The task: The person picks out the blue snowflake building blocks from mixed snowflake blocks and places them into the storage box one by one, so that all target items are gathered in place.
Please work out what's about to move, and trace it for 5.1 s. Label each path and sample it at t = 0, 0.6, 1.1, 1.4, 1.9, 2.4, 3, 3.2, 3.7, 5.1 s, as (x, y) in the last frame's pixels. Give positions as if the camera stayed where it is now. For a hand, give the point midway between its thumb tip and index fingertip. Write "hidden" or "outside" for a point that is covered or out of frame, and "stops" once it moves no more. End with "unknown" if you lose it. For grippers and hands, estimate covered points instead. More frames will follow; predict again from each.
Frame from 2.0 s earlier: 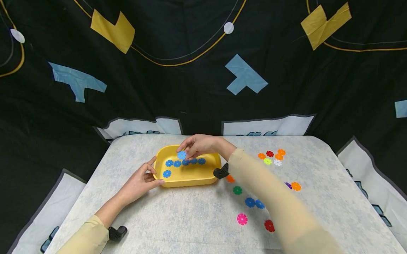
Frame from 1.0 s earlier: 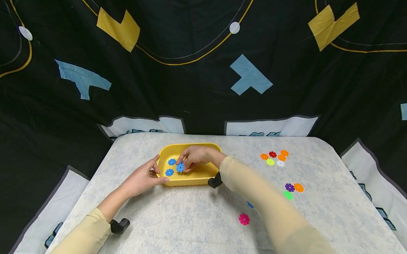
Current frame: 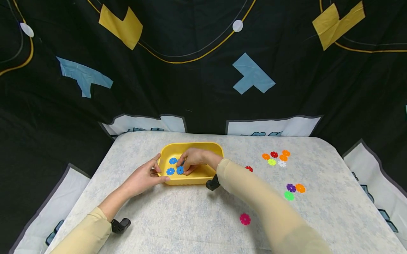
right hand: (177, 169) (178, 164) (188, 155) (195, 153) (220, 149) (246, 158) (265, 186) (270, 192) (277, 205) (276, 209)

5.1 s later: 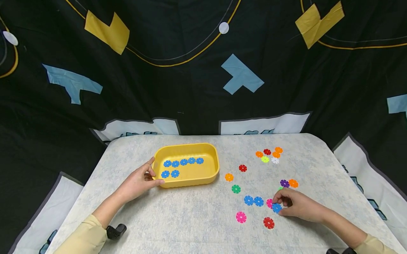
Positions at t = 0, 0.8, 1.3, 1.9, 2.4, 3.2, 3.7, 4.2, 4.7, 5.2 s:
blue snowflake block: (277, 208) (277, 209) (278, 210) (277, 206) (272, 189) (263, 173) (255, 162) (250, 154) (238, 148) (226, 144)
right hand: (270, 206) (270, 208) (270, 209) (270, 203) (267, 187) (258, 171) (251, 161) (245, 153) (234, 147) (221, 143)

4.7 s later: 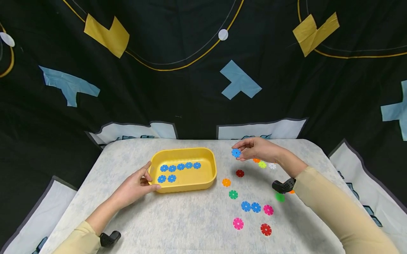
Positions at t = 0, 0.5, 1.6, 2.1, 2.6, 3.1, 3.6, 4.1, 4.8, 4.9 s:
blue snowflake block: (236, 153) (224, 148) (197, 147) (188, 149) (183, 150) (178, 156) (178, 164) (181, 171) (181, 175) (181, 176)
right hand: (232, 151) (219, 148) (193, 146) (185, 147) (178, 148) (173, 155) (173, 162) (177, 169) stops

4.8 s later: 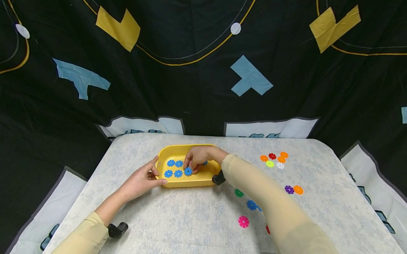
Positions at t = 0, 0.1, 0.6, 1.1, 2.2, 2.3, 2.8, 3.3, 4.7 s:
right hand: (184, 168) (184, 168) (184, 167) (187, 160) (206, 150) (209, 150) (225, 151) (239, 170) (258, 202)

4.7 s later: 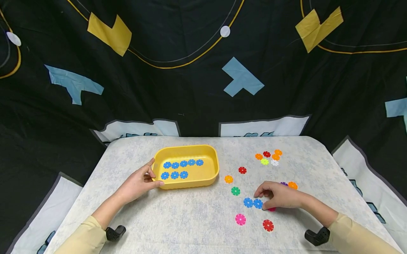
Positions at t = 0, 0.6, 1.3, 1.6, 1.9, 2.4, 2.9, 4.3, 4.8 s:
blue snowflake block: (258, 203) (258, 203) (258, 203) (258, 203) (258, 203) (256, 203) (257, 199) (257, 189) (256, 178)
right hand: (253, 200) (252, 201) (252, 201) (252, 201) (252, 202) (251, 202) (251, 198) (252, 186) (250, 176)

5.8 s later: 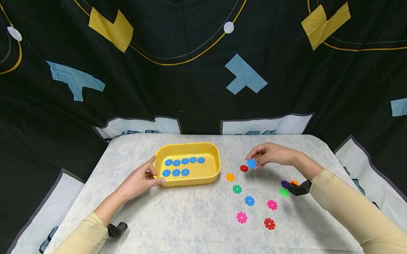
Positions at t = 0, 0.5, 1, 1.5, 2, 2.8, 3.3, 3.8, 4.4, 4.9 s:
blue snowflake block: (251, 164) (245, 159) (234, 154) (225, 152) (217, 152) (200, 152) (196, 153) (192, 155) (191, 162) (194, 166)
right hand: (246, 161) (239, 157) (229, 152) (220, 150) (212, 150) (196, 150) (191, 151) (187, 153) (187, 159) (190, 163)

